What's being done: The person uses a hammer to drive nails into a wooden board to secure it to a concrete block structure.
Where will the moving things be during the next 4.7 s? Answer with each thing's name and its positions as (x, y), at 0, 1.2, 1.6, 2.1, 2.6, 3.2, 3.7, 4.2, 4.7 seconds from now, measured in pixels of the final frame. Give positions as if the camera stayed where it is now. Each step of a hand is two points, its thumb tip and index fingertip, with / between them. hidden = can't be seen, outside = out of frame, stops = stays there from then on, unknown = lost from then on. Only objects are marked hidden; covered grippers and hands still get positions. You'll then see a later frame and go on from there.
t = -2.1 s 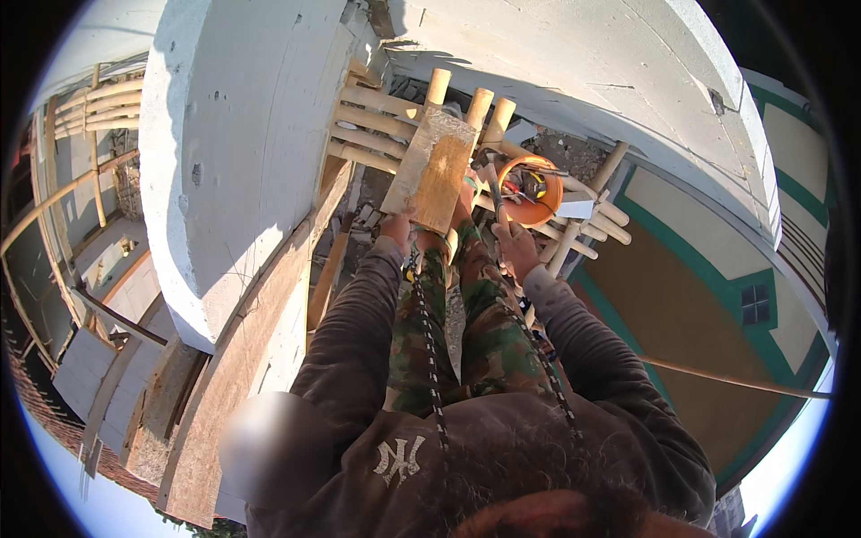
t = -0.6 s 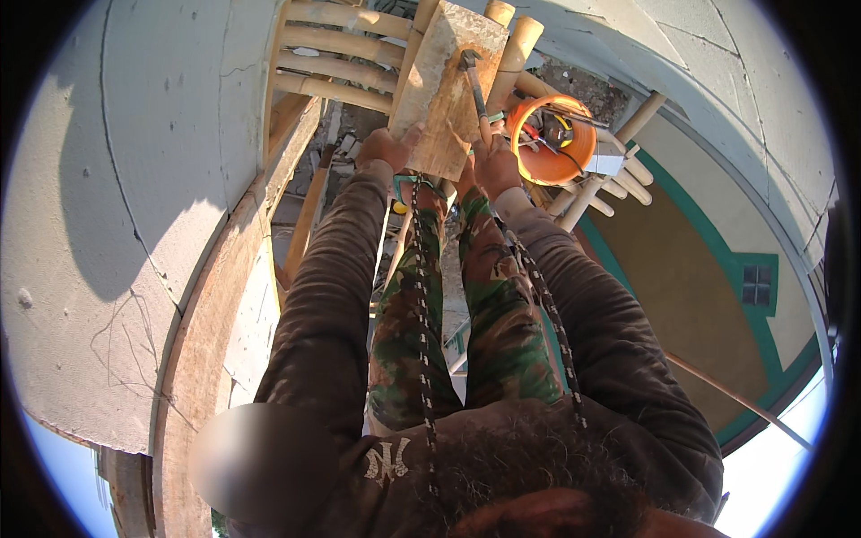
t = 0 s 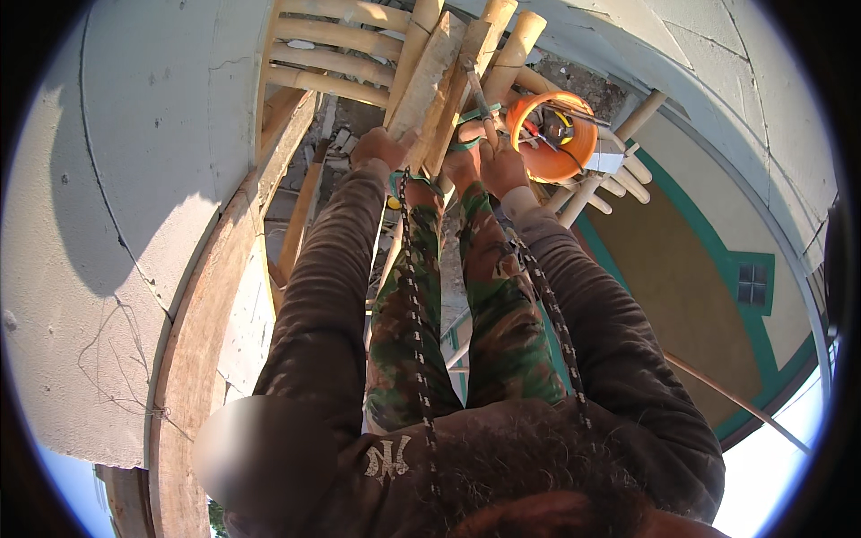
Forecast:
claw hammer: (480, 100) (568, 176) (554, 466) hidden hidden (780, 309) (760, 277) hidden hidden
cement-stained wooden plank: (422, 81) (402, 169) (535, 491) hidden hidden hidden hidden hidden hidden
left hand: (418, 134)/(383, 141) (395, 286)/(380, 261) (418, 503)/(399, 490) unknown
right hand: (478, 147)/(486, 145) (533, 237)/(534, 243) (573, 470)/(586, 460) unknown

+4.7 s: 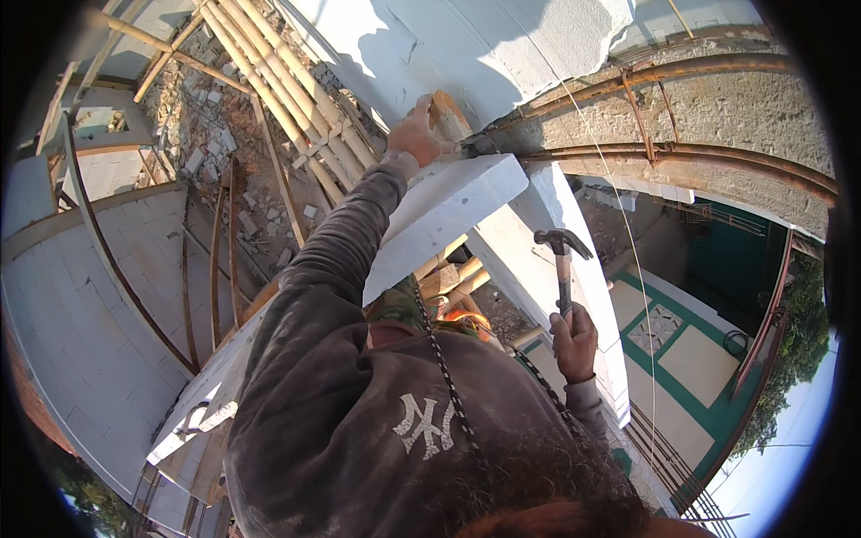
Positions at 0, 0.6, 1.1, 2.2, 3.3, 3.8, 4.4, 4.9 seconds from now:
claw hammer: (564, 273) (532, 191) (515, 168) (518, 171) (529, 181) (511, 179) (506, 165) (515, 163)
cement-stained wooden plank: (451, 121) (475, 135) (476, 134) (471, 143) stops
left hand: (455, 149)/(427, 98) (479, 160)/(455, 113) (479, 161)/(458, 114) (459, 125)/(462, 118) (460, 130)/(458, 121) (464, 134)/(449, 134) (473, 150)/(467, 153) (475, 152)/(464, 151)
right hand: (555, 318)/(559, 311) (539, 236)/(544, 218) (528, 207)/(534, 192) (534, 210)/(537, 197) (542, 225)/(549, 211) (535, 216)/(536, 196) (527, 199)/(530, 182) (532, 204)/(535, 195)

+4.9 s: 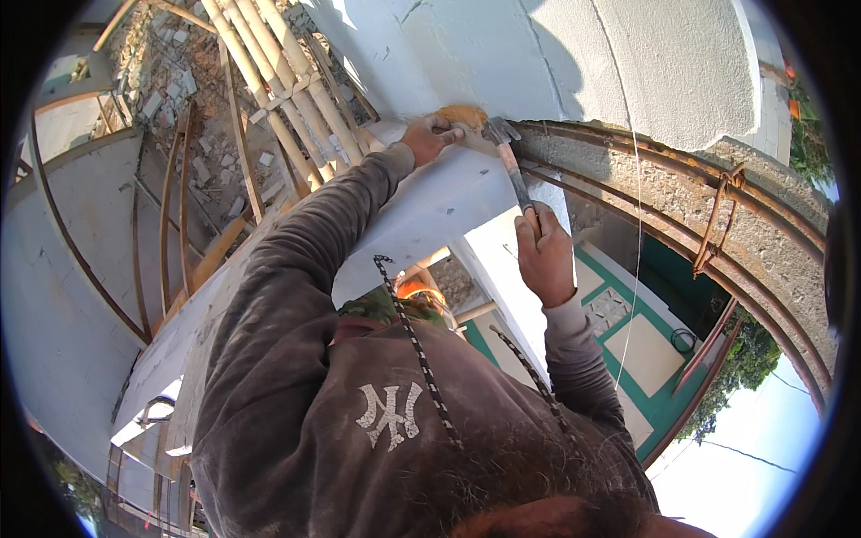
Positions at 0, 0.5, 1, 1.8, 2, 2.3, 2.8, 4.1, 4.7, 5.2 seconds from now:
claw hammer: (513, 169) (490, 178) (458, 144) (467, 146) (463, 146) (465, 146) (463, 146) (464, 205) (448, 164) (437, 162)
left hand: (460, 135)/(446, 130) (461, 147)/(458, 130) (440, 149)/(446, 133) (406, 126)/(414, 127) (395, 120)/(406, 127) (397, 118)/(403, 122) (419, 122)/(433, 120) (438, 121)/(437, 129) (445, 116)/(449, 124) (448, 115)/(451, 126)
right hand: (525, 222)/(527, 210) (524, 223)/(520, 199) (497, 175)/(495, 161) (494, 163)/(495, 154) (490, 164)/(495, 153) (490, 164)/(497, 154) (492, 169)/(495, 166) (513, 256)/(513, 228) (493, 197)/(490, 182) (485, 188)/(486, 172)

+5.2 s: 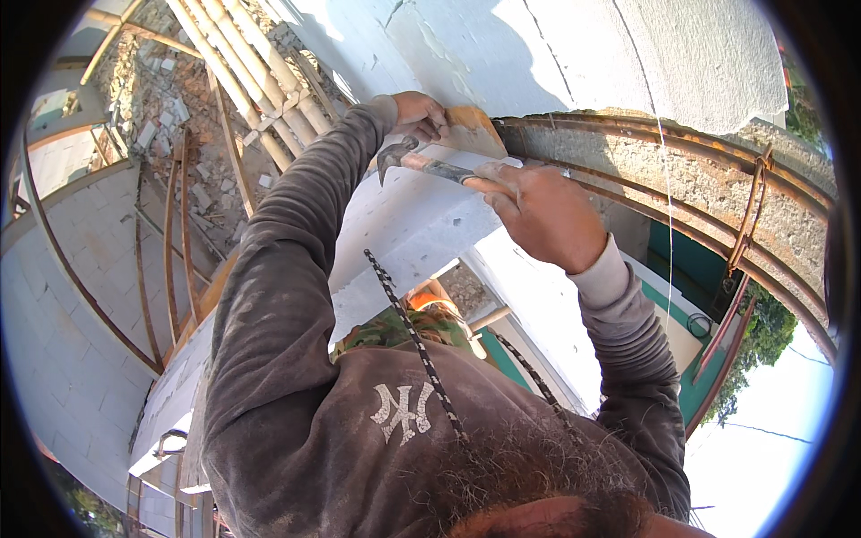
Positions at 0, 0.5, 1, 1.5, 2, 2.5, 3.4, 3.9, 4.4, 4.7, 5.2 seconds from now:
claw hammer: (437, 168) (453, 160) (469, 186) (514, 247) (513, 258) (517, 263) (527, 325) (521, 379) (482, 417) (468, 424) (462, 419)
cement-stained wooden plank: (471, 132) (472, 131) (468, 132) (462, 129) (453, 125) (456, 115) (219, 69) (488, 317) (465, 370) (457, 382) (450, 381)
left hand: (444, 119)/(449, 129) (445, 118)/(448, 129) (445, 116)/(446, 126) (442, 115)/(445, 124) (438, 100)/(440, 114) (485, 134)/(443, 122) (42, 162)/(55, 100) (437, 251)/(461, 198) (428, 281)/(415, 268) (418, 257)/(407, 251) (406, 259)/(409, 241)
right hand: (492, 193)/(491, 175) (490, 184)/(496, 180) (516, 224)/(513, 207) (519, 305)/(527, 302) (515, 311)/(520, 314) (512, 315)/(515, 318) (517, 363)/(519, 361) (508, 404)/(492, 397) (461, 417)/(459, 416) (451, 425)/(447, 425) (449, 416)/(447, 416)

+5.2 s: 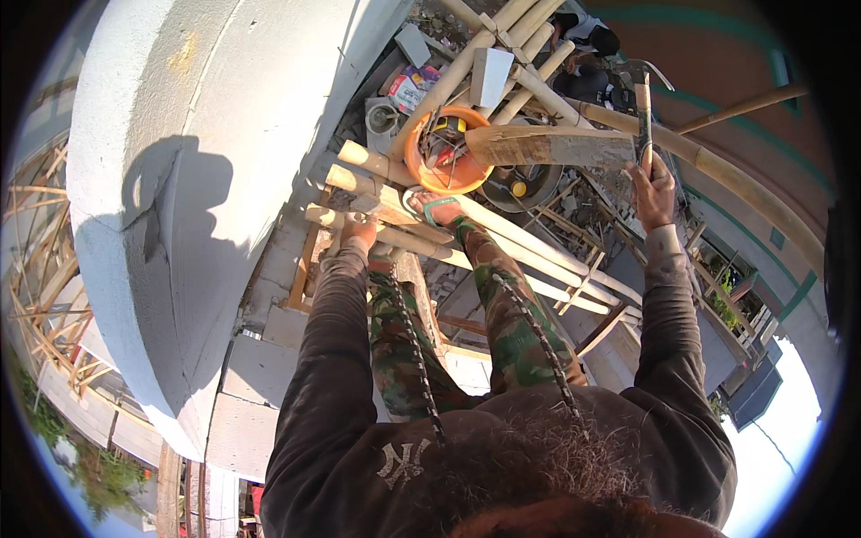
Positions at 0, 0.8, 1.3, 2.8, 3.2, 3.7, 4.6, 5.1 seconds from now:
claw hammer: (644, 118) (540, 79) (544, 79) (428, 276) (271, 513) (230, 537) outside (238, 522)
cement-stained wooden plank: (552, 145) (476, 131) (478, 129) (504, 170) (504, 170) hidden hidden hidden
brown wooden plank with pale end: (397, 219) (402, 225) (405, 228) (363, 360) (325, 528) outside outside (258, 477)
left hand: (372, 218)/(352, 211) (377, 209)/(353, 203) (377, 209)/(356, 207) (322, 429)/(305, 421) outside outside (289, 466)/(288, 447) (263, 461)/(260, 456)
right hand: (629, 158)/(631, 153) (534, 102)/(541, 95) (541, 100)/(547, 88) (456, 323)/(434, 286) (359, 526)/(322, 505) outside/(289, 518) outside (266, 524)/(253, 520)

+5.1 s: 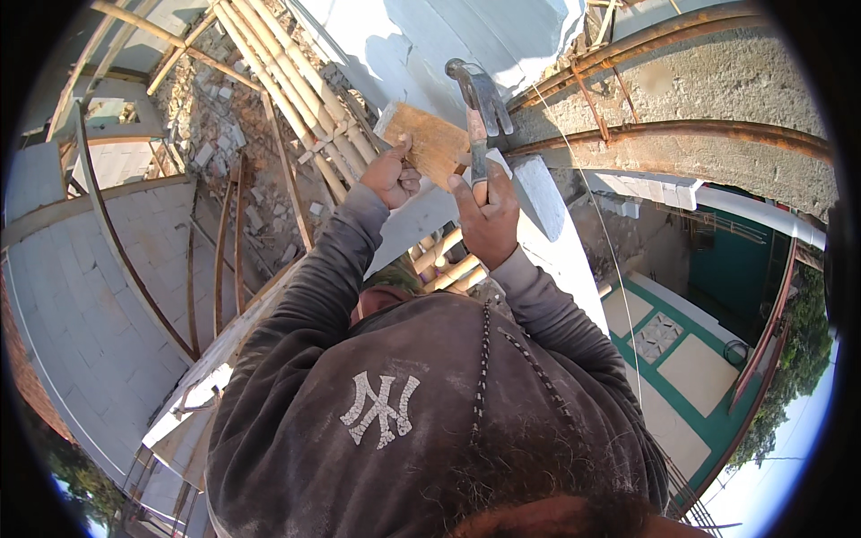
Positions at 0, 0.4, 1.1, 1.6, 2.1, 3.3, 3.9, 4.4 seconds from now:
claw hammer: (478, 132) (510, 148) (457, 104) (433, 60) (416, 99) (415, 109) (414, 111) (420, 118)
brown wooden plank with pale end: (425, 143) (417, 166) (374, 135) (418, 143) (435, 143) (459, 143) (461, 142) (469, 150)
left hand: (405, 134)/(419, 147) (414, 145)/(416, 150) (359, 147)/(362, 140) (384, 147)/(393, 137) (416, 136)/(415, 126) (456, 145)/(456, 141) (445, 136)/(450, 138) (450, 129)/(452, 131)
right hand: (458, 183)/(468, 163) (505, 198)/(509, 181) (463, 148)/(474, 136) (430, 124)/(455, 113) (447, 117)/(459, 117) (445, 113)/(457, 113) (432, 114)/(446, 114) (450, 122)/(456, 121)

